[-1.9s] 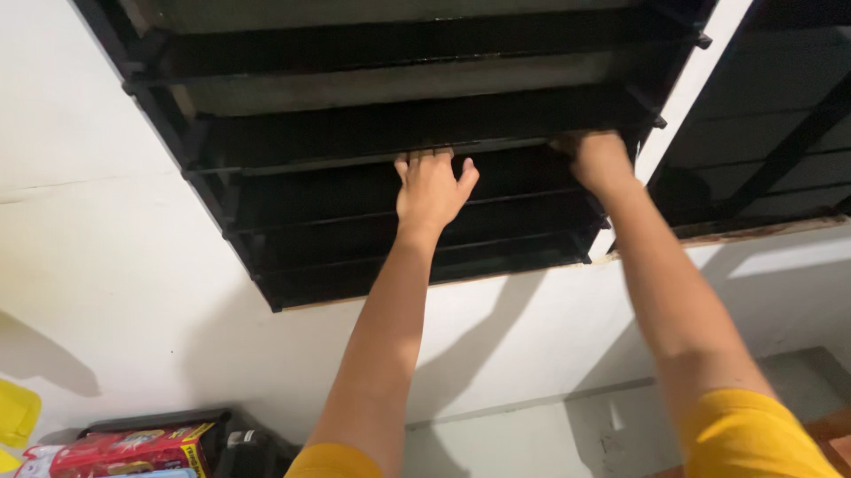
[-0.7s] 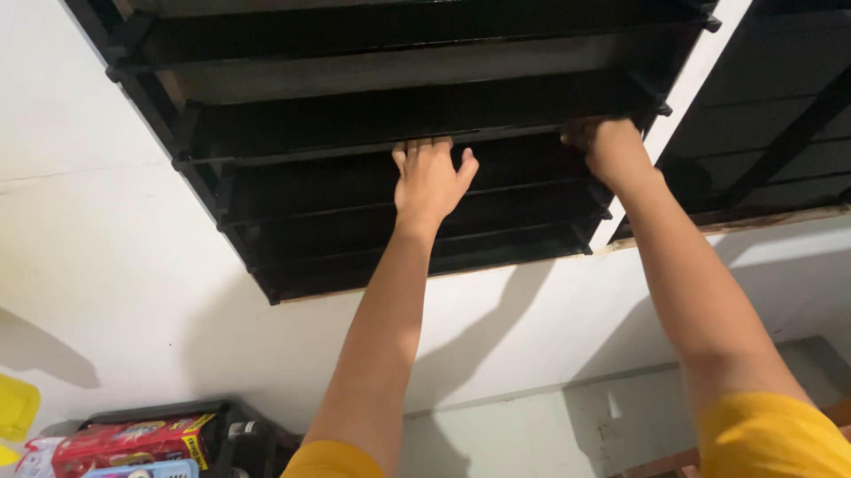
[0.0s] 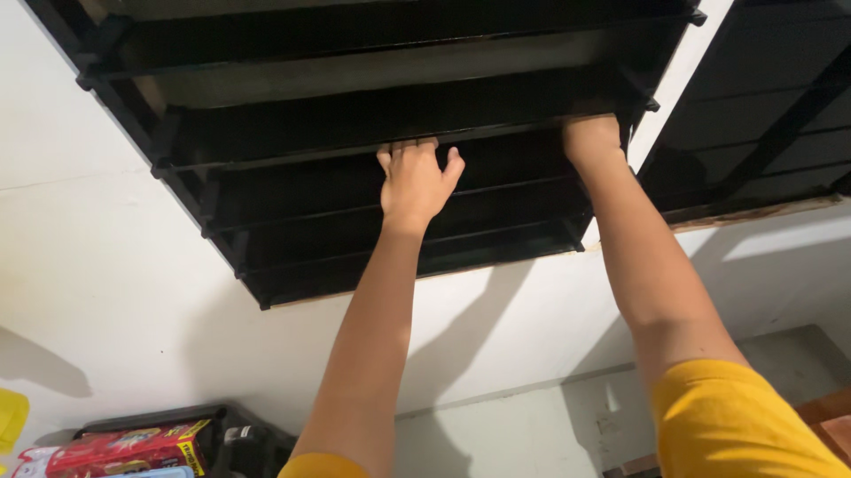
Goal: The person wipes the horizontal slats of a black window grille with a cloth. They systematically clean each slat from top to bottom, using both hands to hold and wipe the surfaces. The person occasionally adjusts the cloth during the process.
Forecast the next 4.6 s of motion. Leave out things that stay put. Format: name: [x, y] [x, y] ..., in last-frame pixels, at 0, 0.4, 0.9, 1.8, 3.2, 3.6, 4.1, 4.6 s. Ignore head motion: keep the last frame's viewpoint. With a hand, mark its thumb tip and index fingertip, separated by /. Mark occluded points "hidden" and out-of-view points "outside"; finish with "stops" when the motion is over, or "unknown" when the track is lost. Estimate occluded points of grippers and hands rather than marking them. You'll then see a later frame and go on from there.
brown plaid cloth: hidden hidden [576, 133] hidden [619, 146] [651, 195] [641, 141] [628, 138]
left hand: [454, 152]/[433, 147] [447, 148]/[426, 147] [478, 157]/[463, 147] [553, 141]/[542, 134] [556, 145]/[540, 136] stops
right hand: [569, 119]/[570, 114] [575, 120]/[576, 115] [595, 153]/[590, 138] [571, 106]/[570, 100] [566, 121]/[569, 108] [594, 160]/[597, 160] [644, 162]/[643, 149] [576, 116]/[575, 107]

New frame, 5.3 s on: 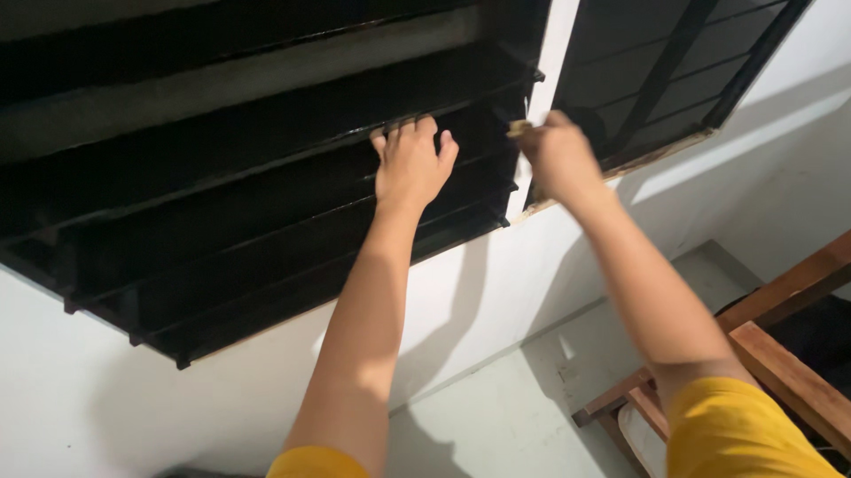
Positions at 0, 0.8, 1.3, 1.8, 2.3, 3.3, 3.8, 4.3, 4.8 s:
brown plaid cloth: [520, 131] [530, 116] [472, 113] [449, 127] [452, 118] [464, 103] [474, 103] [415, 142] [463, 114]
left hand: [445, 135]/[429, 136] [447, 132]/[430, 126] [445, 133]/[428, 129] [443, 133]/[425, 128] [443, 132]/[427, 127] [298, 152]/[286, 158] [298, 155]/[287, 158] [292, 158]/[279, 160] [296, 157]/[290, 164]
right hand: [535, 146]/[520, 137] [486, 106]/[482, 100] [478, 128]/[465, 112] [469, 151]/[454, 135] [464, 142]/[452, 131] [469, 110]/[448, 95] [483, 114]/[470, 96] [449, 161]/[426, 149] [468, 114]/[462, 104]

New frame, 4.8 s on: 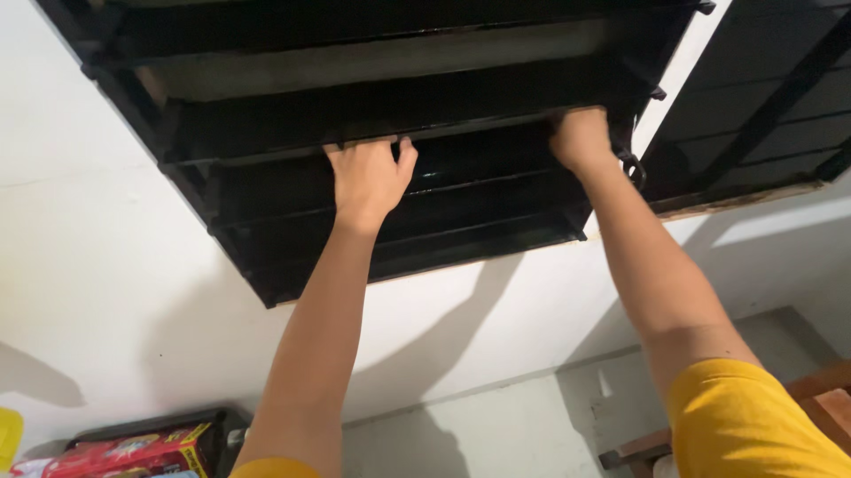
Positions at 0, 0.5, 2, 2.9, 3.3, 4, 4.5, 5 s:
brown plaid cloth: [557, 127] [521, 166] [241, 152] [240, 170] [241, 174] [236, 187] [285, 229] [287, 208]
left hand: [406, 142]/[397, 148] [372, 140]/[364, 147] [194, 204]/[189, 189] [205, 190]/[208, 158] [215, 183]/[217, 154] stops
right hand: [562, 129]/[557, 118] [473, 157]/[476, 143] [245, 153]/[241, 146] [242, 177]/[247, 177] [258, 188]/[256, 184] [258, 201]/[249, 193] [256, 192]/[256, 189] [253, 175]/[253, 171]

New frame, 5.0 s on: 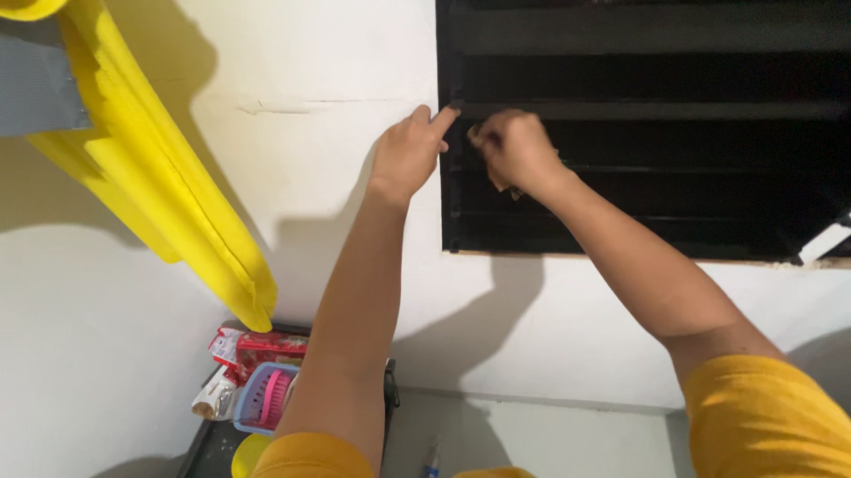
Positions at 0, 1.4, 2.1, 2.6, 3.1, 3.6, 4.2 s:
brown plaid cloth: [495, 170] [583, 126] [529, 123] [778, 122] [849, 128] [721, 134] [532, 142]
left hand: [437, 141]/[453, 112] [448, 150]/[443, 149] [502, 135]/[495, 141] [570, 129]/[564, 132] [535, 127]/[524, 134] [504, 121]/[502, 123] [508, 124]/[503, 126]
right hand: [475, 136]/[475, 133] [581, 130]/[587, 126] [539, 144]/[538, 133] [789, 141]/[788, 121] [842, 141]/outside [723, 144]/[717, 133] [547, 159]/[537, 148]

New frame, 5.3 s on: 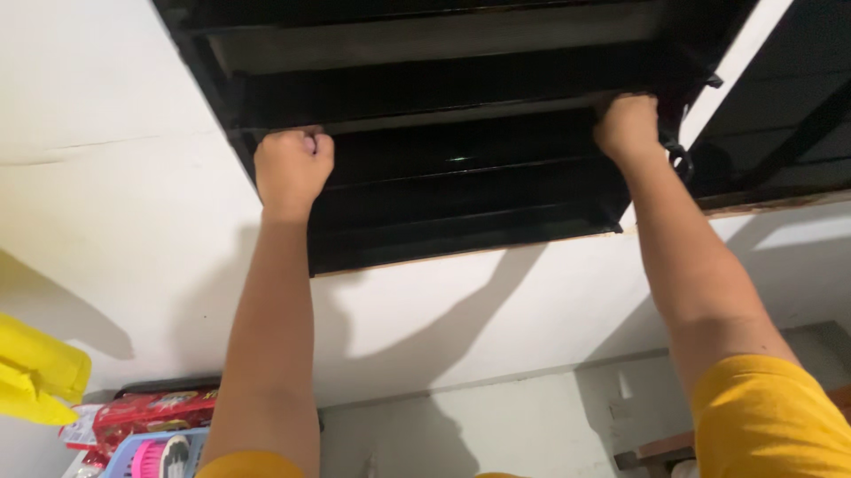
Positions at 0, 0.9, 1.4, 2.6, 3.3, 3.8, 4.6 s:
brown plaid cloth: [602, 106] [382, 149] [618, 106] [425, 128] [356, 175] [628, 125] [516, 117]
left hand: [319, 135]/[317, 140] [331, 136]/[327, 141] [502, 125]/[494, 129] [336, 137]/[331, 135] [330, 160]/[337, 150] [373, 142]/[372, 137] [289, 143]/[292, 139]
right hand: [605, 124]/[614, 112] [410, 162]/[393, 152] [629, 116]/[614, 101] [436, 144]/[424, 130] [348, 181]/[339, 174] [648, 101]/[641, 100] [519, 119]/[520, 108]

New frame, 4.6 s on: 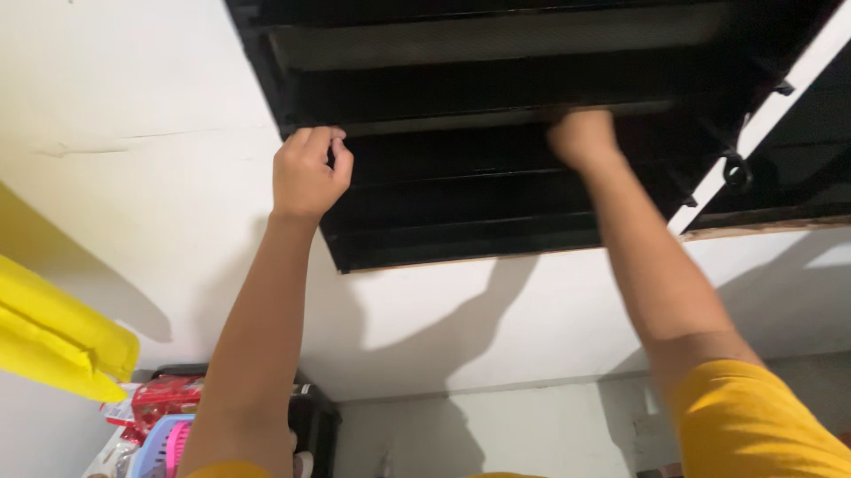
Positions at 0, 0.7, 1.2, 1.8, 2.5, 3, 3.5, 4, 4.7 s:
brown plaid cloth: [558, 122] [405, 166] [483, 146] [662, 129] [640, 174] [611, 155] [623, 172] [636, 180] [646, 181]
left hand: [336, 140]/[339, 136] [318, 154]/[330, 139] [419, 144]/[430, 133] [515, 136]/[519, 127] [630, 156]/[623, 138] [608, 122]/[623, 112] [624, 149]/[613, 121] [653, 179]/[644, 141] [629, 141]/[617, 120]
right hand: [561, 125]/[563, 114] [349, 156]/[341, 154] [511, 173]/[485, 152] [681, 150]/[673, 130] [682, 157]/[675, 149] [653, 139]/[654, 140] [676, 145]/[667, 137] [659, 148]/[657, 154] [724, 119]/[707, 130]

